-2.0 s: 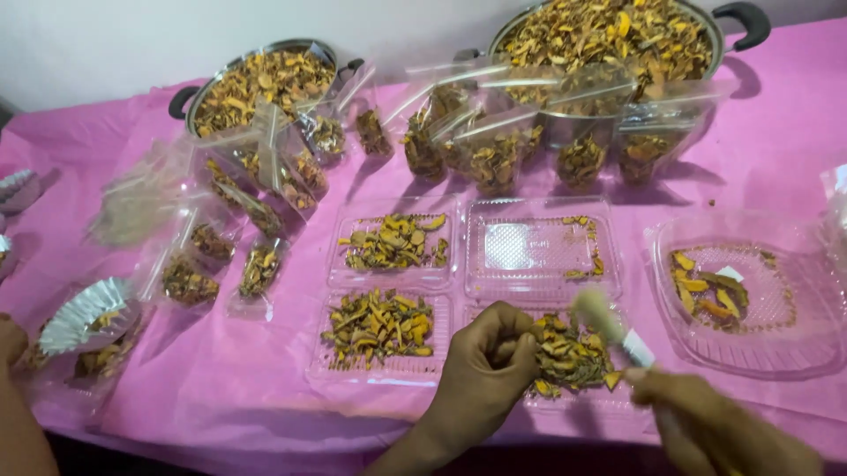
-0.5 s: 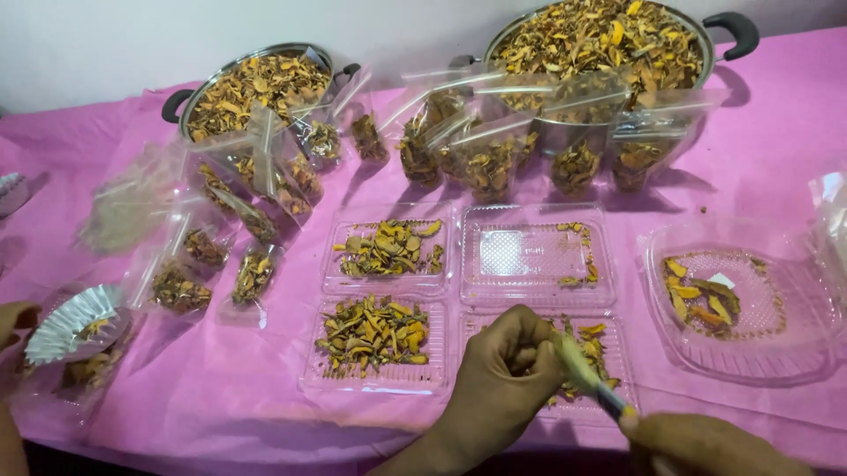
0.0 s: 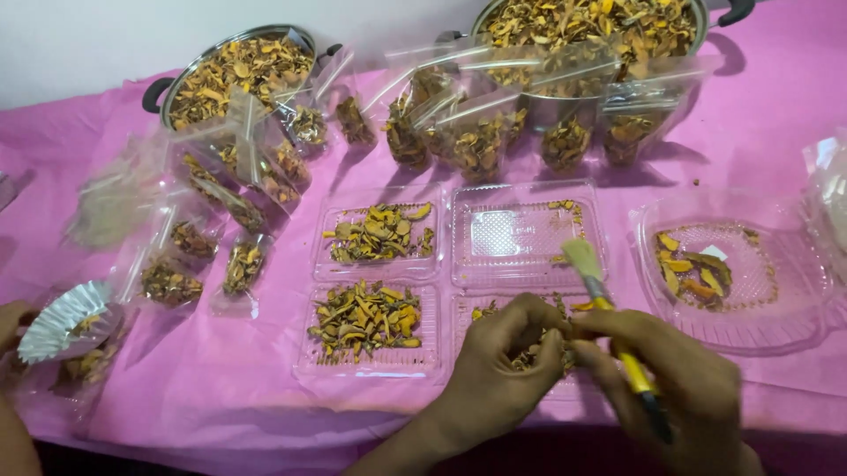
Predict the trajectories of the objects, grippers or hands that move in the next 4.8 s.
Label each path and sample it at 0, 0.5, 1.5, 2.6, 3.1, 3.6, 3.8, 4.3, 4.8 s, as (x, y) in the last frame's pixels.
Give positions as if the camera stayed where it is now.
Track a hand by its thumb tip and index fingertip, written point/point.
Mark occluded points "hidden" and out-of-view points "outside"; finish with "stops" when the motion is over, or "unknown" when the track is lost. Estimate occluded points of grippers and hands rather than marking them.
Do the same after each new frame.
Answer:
yellow-handled paintbrush: (610, 321) (784, 268) (579, 325) (639, 350) (608, 316) (603, 311) (601, 310) (750, 260) (704, 302)
long brown dried root slice: (572, 331) (711, 263) hidden hidden hidden hidden hidden hidden hidden
small brown dried root slice: hidden hidden (541, 352) hidden hidden (534, 319) (550, 321) (701, 272) hidden
left hand: (558, 337)/(559, 335) (496, 361)/(513, 352) (540, 361)/(526, 367) (526, 337)/(518, 347) (536, 338)/(526, 356) (533, 320)/(523, 343) (542, 325)/(532, 343) (504, 345)/(538, 326) (524, 339)/(545, 330)
right hand: (595, 351)/(582, 327) (738, 289)/(732, 278) (554, 371)/(543, 346) (641, 389)/(618, 350) (600, 364)/(585, 336) unknown

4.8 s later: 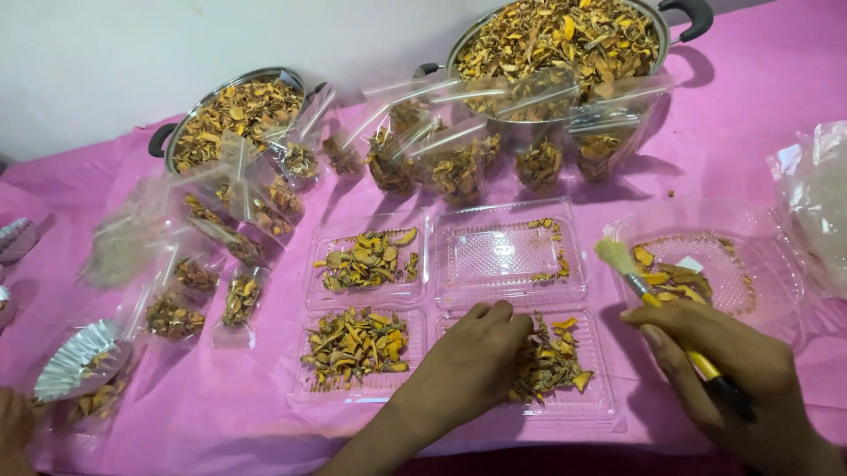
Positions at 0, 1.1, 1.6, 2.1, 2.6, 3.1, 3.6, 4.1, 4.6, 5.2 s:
yellow-handled paintbrush: (660, 313) (550, 390) (547, 364) (534, 320) (589, 361) (546, 316) (706, 260) (744, 241) (533, 300) (545, 269)
orange-brown dried root slice: hidden (494, 308) (491, 322) (500, 339) (509, 341) (518, 343) (666, 272) hidden hidden hidden
left hand: (502, 356)/(520, 347) (490, 307)/(486, 330) (493, 323)/(486, 340) (493, 345)/(495, 360) (496, 336)/(495, 357) (515, 350)/(525, 358) (463, 355)/(467, 352) (459, 373)/(454, 363) (450, 377)/(449, 351) (454, 385)/(455, 350)
right hand: (654, 342)/(630, 325) (541, 387)/(541, 426) (550, 407)/(528, 377) (521, 347)/(507, 336) (608, 371)/(580, 349) (529, 355)/(519, 328) (674, 284)/(659, 261) (728, 268)/(702, 242) (535, 353)/(495, 318) (542, 355)/(514, 325)

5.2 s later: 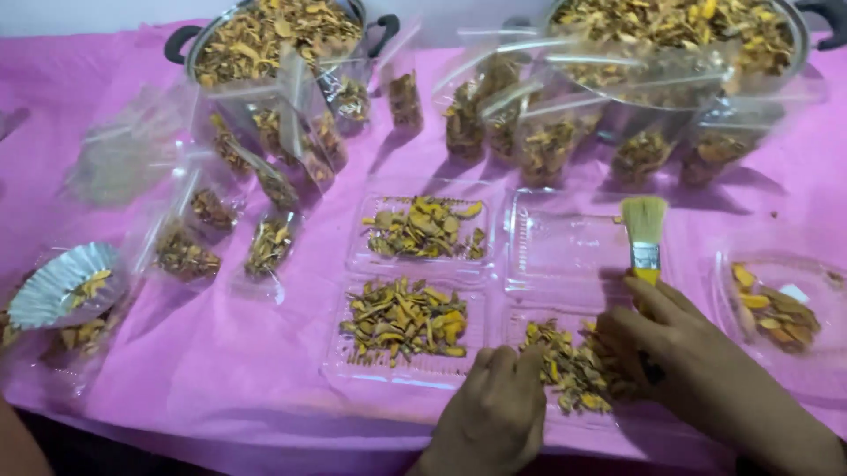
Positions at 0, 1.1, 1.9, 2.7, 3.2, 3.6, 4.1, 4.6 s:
yellow-handled paintbrush: (646, 282) (739, 380) (738, 377) (779, 361) (719, 316) (846, 361) (708, 379) (739, 383)
yellow dried root slice: hidden hidden hidden hidden (637, 331) (633, 323) (634, 310) (623, 303)
left hand: (535, 397)/(541, 357) (566, 350)/(596, 343) (557, 348)/(597, 355) (625, 349)/(620, 351) (623, 330)/(619, 339) (614, 329)/(601, 327) (615, 321)/(608, 322) (604, 308)/(597, 309)
right hand: (622, 374)/(600, 337) (724, 440)/(681, 411) (719, 421)/(680, 411) (696, 383)/(701, 357) (660, 338)/(652, 336) (775, 427)/(832, 325) (724, 432)/(676, 407) (721, 441)/(692, 419)

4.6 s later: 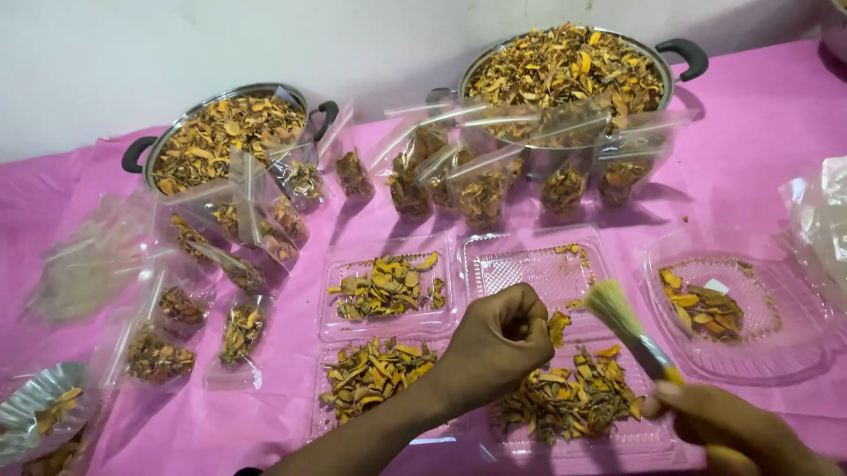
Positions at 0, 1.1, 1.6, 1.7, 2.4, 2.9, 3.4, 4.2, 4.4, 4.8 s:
yellow-handled paintbrush: (675, 379) (622, 376) (622, 386) (642, 389) (636, 336) (767, 273) (608, 349) (619, 363) (626, 359) (603, 354)
yellow dried root slice: (557, 328) (553, 330) (552, 313) (554, 313) (606, 365) (733, 291) hidden hidden hidden hidden
left hand: (545, 335)/(536, 338) (552, 329)/(537, 350) (547, 318)/(541, 338) (545, 317)/(539, 336) (591, 381)/(606, 372) (516, 408)/(530, 391) (544, 414)/(536, 406) (523, 406)/(533, 394) (518, 420)/(536, 406) (515, 415)/(527, 402)
right hand: (673, 438)/(646, 422) (678, 418)/(637, 375) (661, 429)/(618, 385) (675, 411)/(634, 382) (619, 376)/(613, 351) (748, 297)/(737, 289) (597, 424)/(565, 389) (603, 427)/(579, 397) (612, 427)/(585, 393) (585, 426)/(565, 399)

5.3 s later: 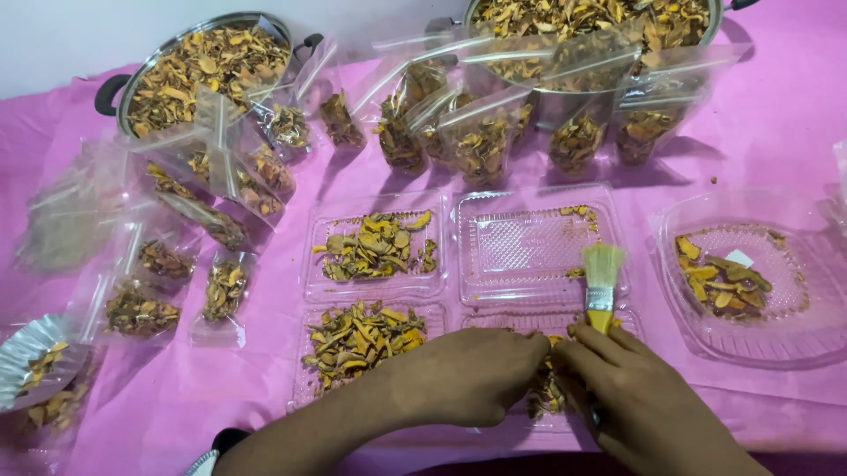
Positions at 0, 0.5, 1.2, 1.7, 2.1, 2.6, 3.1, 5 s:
yellow-handled paintbrush: (598, 325) (618, 330) (639, 319) (656, 381) (645, 378) (627, 374) (633, 337) (679, 355)
left hand: (506, 387)/(522, 376) (538, 380)/(535, 378) (539, 335)/(523, 346) (536, 320)/(516, 329) (534, 312)/(514, 322) (485, 349)/(501, 341) (528, 358)/(527, 349) (546, 316)/(530, 327)
right hand: (571, 387)/(551, 363) (571, 384)/(562, 364) (614, 379)/(579, 330) (667, 400)/(634, 409) unknown

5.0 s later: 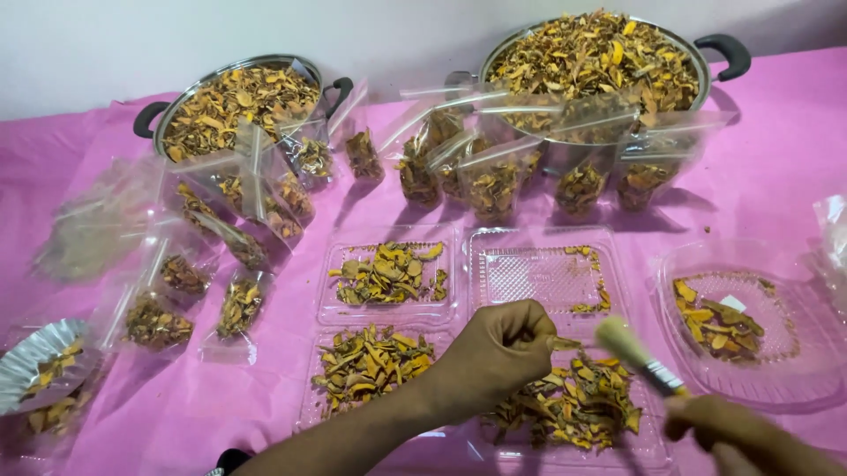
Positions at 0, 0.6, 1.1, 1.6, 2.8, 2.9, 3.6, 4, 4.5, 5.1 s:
yellow-handled paintbrush: (680, 394) (608, 355) (682, 393) (628, 421) (817, 328) (782, 352) (630, 381) (622, 379) (640, 371) (675, 430)
narrow yellow-brown dried root slice: (562, 344) (572, 366) (572, 349) (562, 343) (762, 333) hidden hidden hidden hidden hidden
left hand: (557, 346)/(542, 355) (565, 380)/(565, 374) (562, 355)/(543, 371) (557, 347)/(534, 363) (558, 413)/(542, 412) (530, 424)/(531, 427) (559, 402)/(547, 407) (571, 372)/(570, 378) (568, 375)/(561, 376) (562, 370)/(555, 371)
right hand: (695, 442)/(665, 424) (585, 381)/(576, 372) (731, 439)/(693, 382) (667, 464)/(626, 420) (791, 344)/(773, 327) (768, 390)/(730, 358) (619, 421)/(598, 392) (577, 390)/(578, 380) (617, 377)/(590, 367) (730, 453)/(674, 407)

